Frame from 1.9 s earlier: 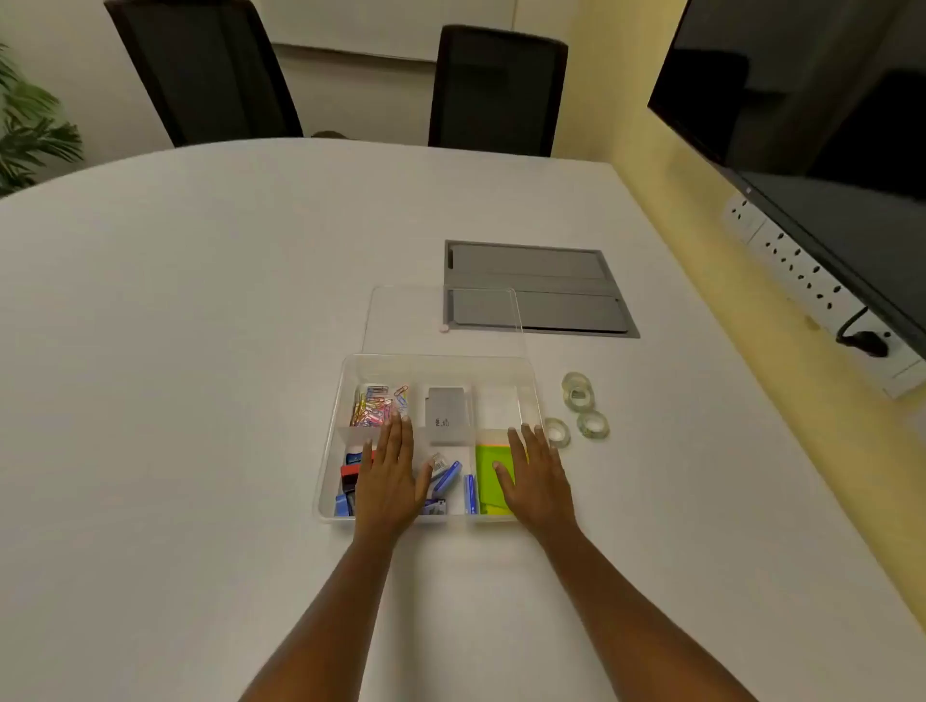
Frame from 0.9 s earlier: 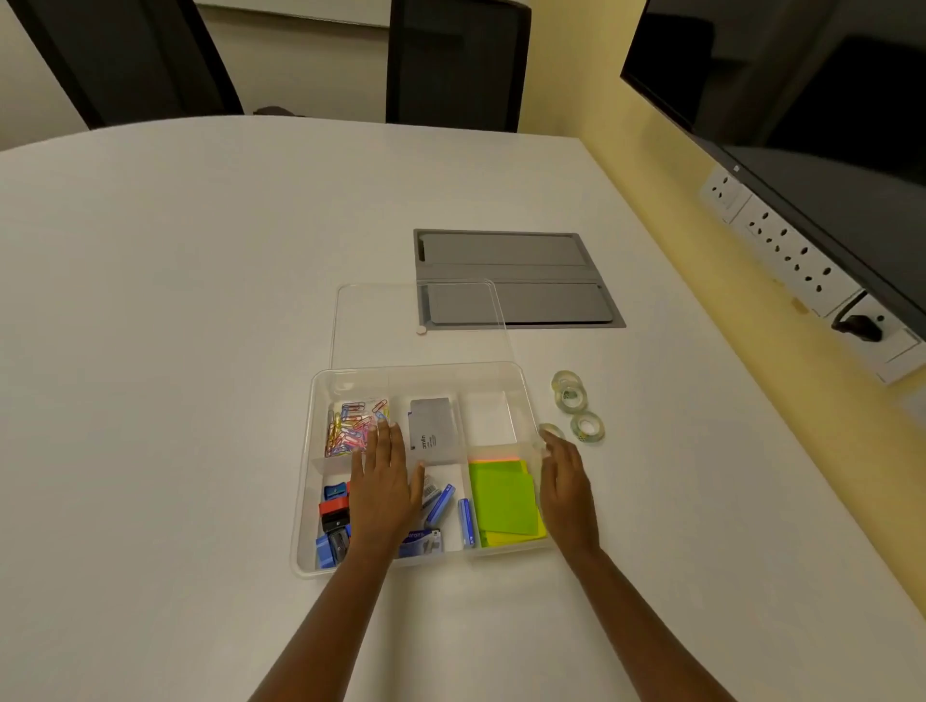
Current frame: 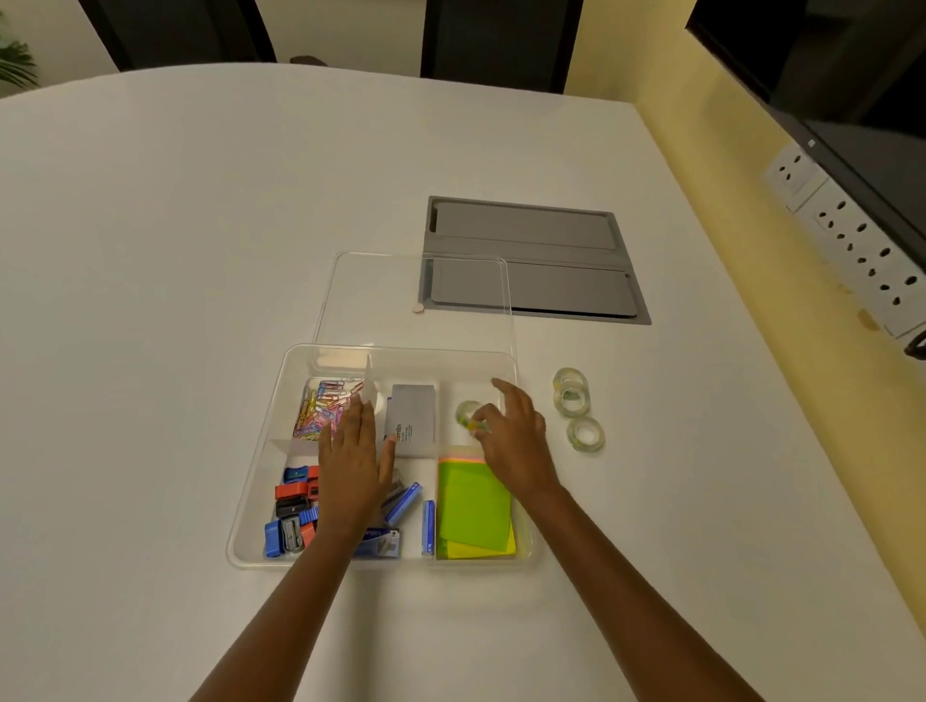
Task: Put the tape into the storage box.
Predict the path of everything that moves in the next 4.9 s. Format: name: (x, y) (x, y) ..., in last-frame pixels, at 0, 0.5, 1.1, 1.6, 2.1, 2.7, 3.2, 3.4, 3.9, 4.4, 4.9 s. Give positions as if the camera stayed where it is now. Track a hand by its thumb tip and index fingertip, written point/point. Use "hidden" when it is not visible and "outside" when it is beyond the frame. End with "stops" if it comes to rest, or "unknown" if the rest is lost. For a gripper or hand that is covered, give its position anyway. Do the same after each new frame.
clear tape roll: (472, 415) (476, 434) stops
clear tape roll: (584, 434) (579, 433) (505, 424) (498, 393) (498, 393) (498, 393) (498, 393) hidden hidden hidden hidden
clear tape roll: (570, 384) (570, 384) (570, 384) (568, 383) (515, 397) (494, 421) (494, 421) (493, 423) (490, 427) (486, 411) (485, 410)
clear tape roll: (573, 401) (573, 401) (573, 401) (573, 401) (573, 401) (570, 385) (506, 385) (468, 404) (477, 393) stops
left hand: (394, 435)/(364, 402) (391, 435)/(364, 408) (391, 437)/(364, 410) (390, 436)/(366, 411) (392, 428)/(366, 419) (392, 429)/(364, 421) (391, 428)/(365, 424) (390, 427)/(366, 425) stops
right hand: (478, 425)/(479, 417) (560, 439)/(573, 424) (487, 431)/(487, 413) (556, 414)/(561, 378) (508, 408)/(512, 370) (565, 411)/(574, 388) (507, 397)/(509, 392) (467, 417)/(468, 406) (505, 440)/(490, 430) (486, 435)/(479, 434) (478, 435)/(471, 432)

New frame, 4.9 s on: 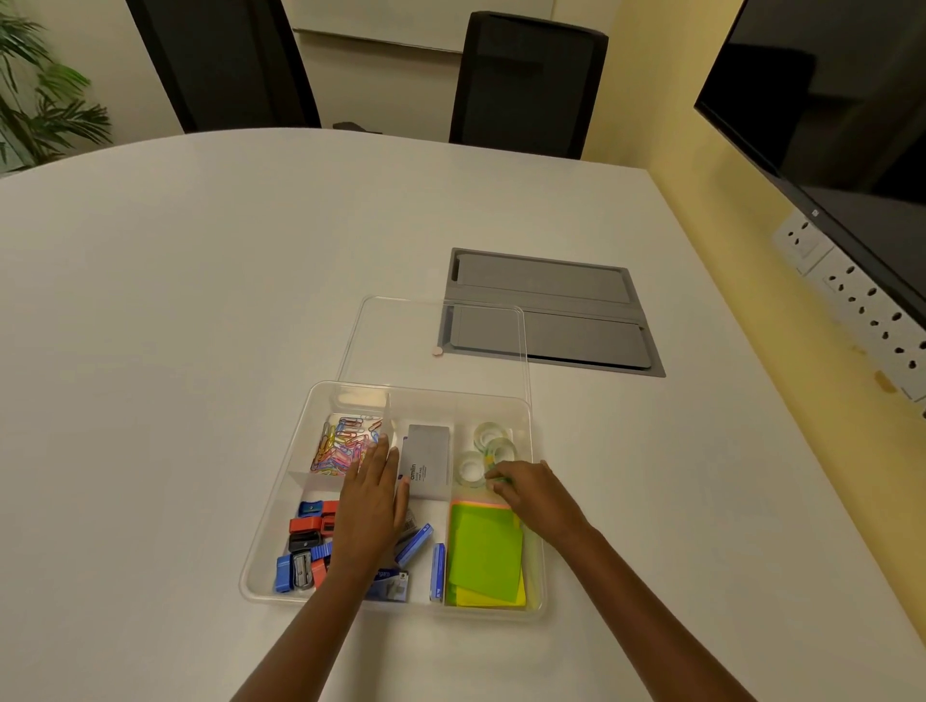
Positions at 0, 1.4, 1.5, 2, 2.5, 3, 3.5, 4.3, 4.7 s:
clear tape roll: (499, 454) (469, 468) (471, 463) (473, 471) stops
right hand: (492, 479)/(485, 475) (480, 468)/(459, 462) (489, 455)/(470, 449) (506, 455)/(484, 434) (503, 452)/(487, 419) (504, 433)/(495, 419) (501, 469)/(495, 465) (487, 449)/(484, 453) (494, 456)/(492, 458)

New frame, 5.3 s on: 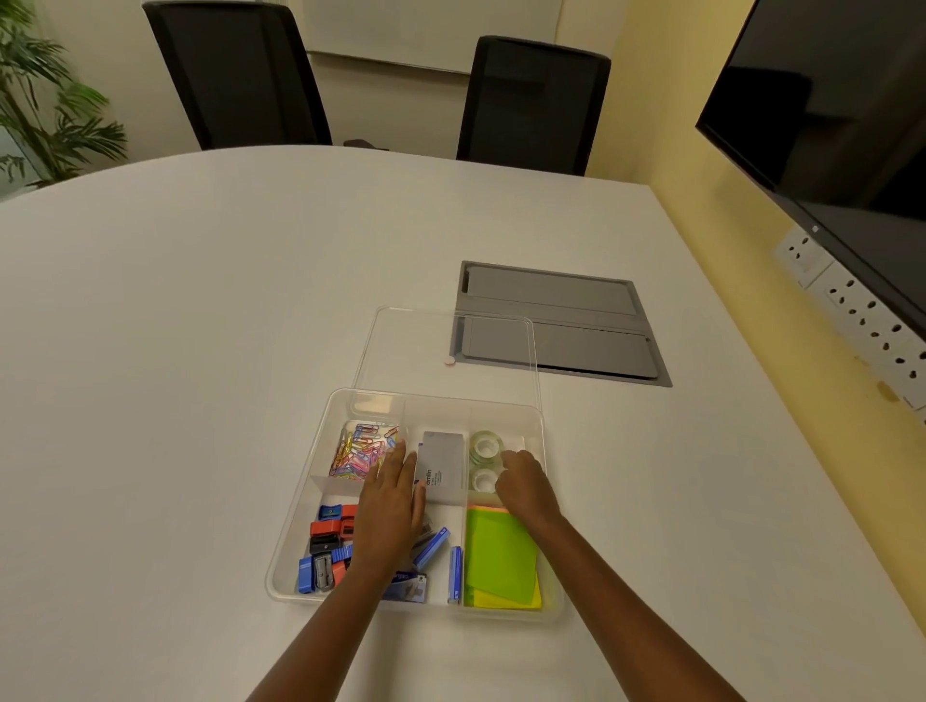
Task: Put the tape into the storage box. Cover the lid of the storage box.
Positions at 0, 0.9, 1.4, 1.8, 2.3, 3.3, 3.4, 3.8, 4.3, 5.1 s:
clear plastic lid: (450, 356) (450, 356) (450, 356) (447, 351) (451, 349) (438, 303) (441, 323) (450, 401) (438, 477) (435, 480)
left hand: (420, 465)/(411, 473) (326, 491)/(312, 466) (321, 399)/(335, 423) (332, 340)/(347, 370) (339, 321)/(349, 347) (289, 318)/(290, 323) (289, 329)/(288, 327) (292, 366)/(294, 356) (298, 446)/(293, 432) (309, 450)/(313, 432)
right hand: (513, 477)/(506, 457) (544, 486)/(552, 469) (551, 420)/(545, 423) (528, 372)/(523, 386) (547, 359)/(531, 360) (580, 335)/(560, 330) (579, 345)/(561, 343) (557, 421)/(555, 419) (551, 454)/(555, 430) (551, 474)/(555, 460)

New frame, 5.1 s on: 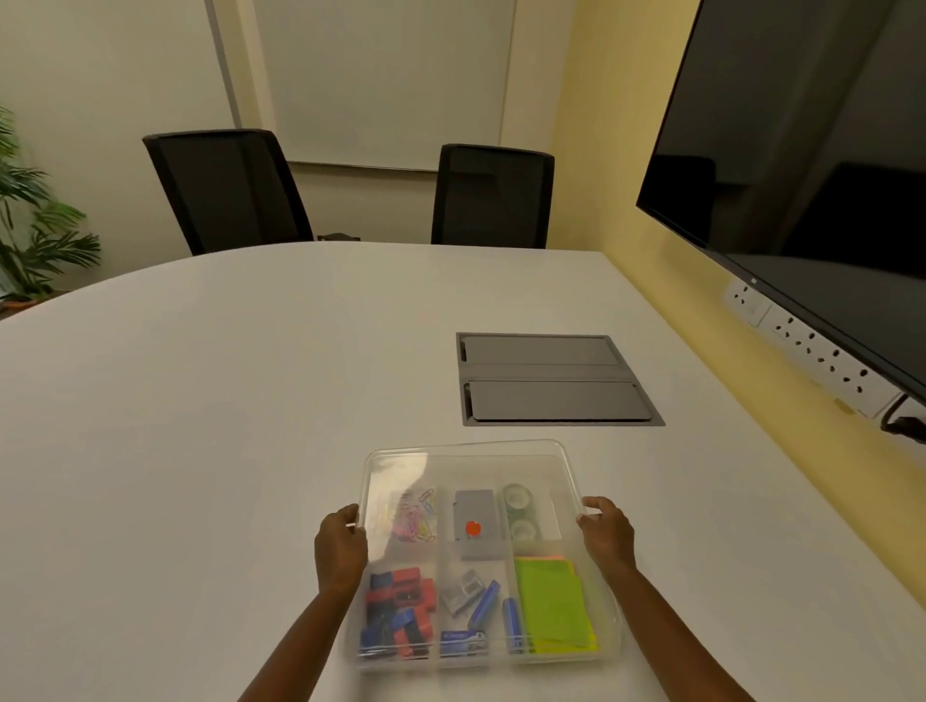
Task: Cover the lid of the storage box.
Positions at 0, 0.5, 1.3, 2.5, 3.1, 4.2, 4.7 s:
left hand: (358, 527)/(357, 509) (360, 534)/(354, 517) (346, 599)/(342, 603) (346, 648)/(340, 635) (353, 558)/(344, 547) (370, 464)/(373, 472) (375, 461)/(382, 471)
right hand: (583, 520)/(583, 506) (584, 534)/(585, 527) (604, 641)/(606, 639) (592, 625)/(583, 583) (574, 544)/(570, 519) (564, 463)/(574, 478) (565, 460)/(563, 478)

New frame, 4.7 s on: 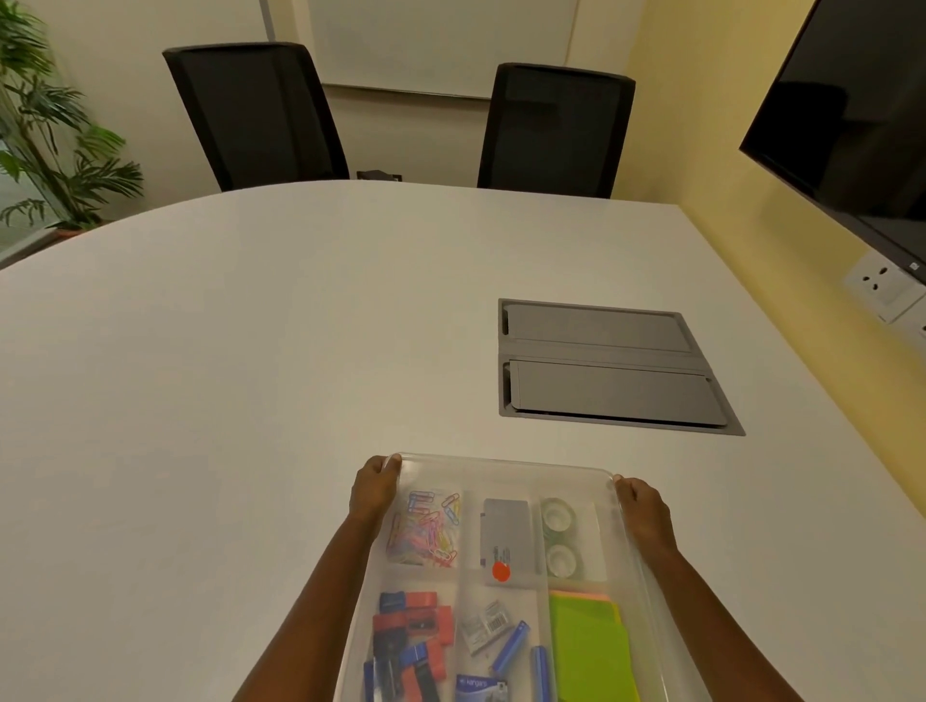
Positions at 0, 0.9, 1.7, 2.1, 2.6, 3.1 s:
clear plastic lid: (505, 582) (504, 587) (503, 522) (509, 472) stops
clear compartment storage box: (505, 589) (504, 594) (503, 533) (508, 483) stops
left hand: (395, 456)/(402, 467) (377, 552)/(383, 551) (380, 525)/(386, 534) (395, 471)/(400, 479) (421, 485)/(399, 450) (508, 524)/(490, 529)
right hand: (621, 477)/(614, 496) (637, 598)/(634, 585) (635, 566)/(625, 562) (626, 514)/(618, 516) (604, 507)/(607, 489) (535, 515)/(528, 547)

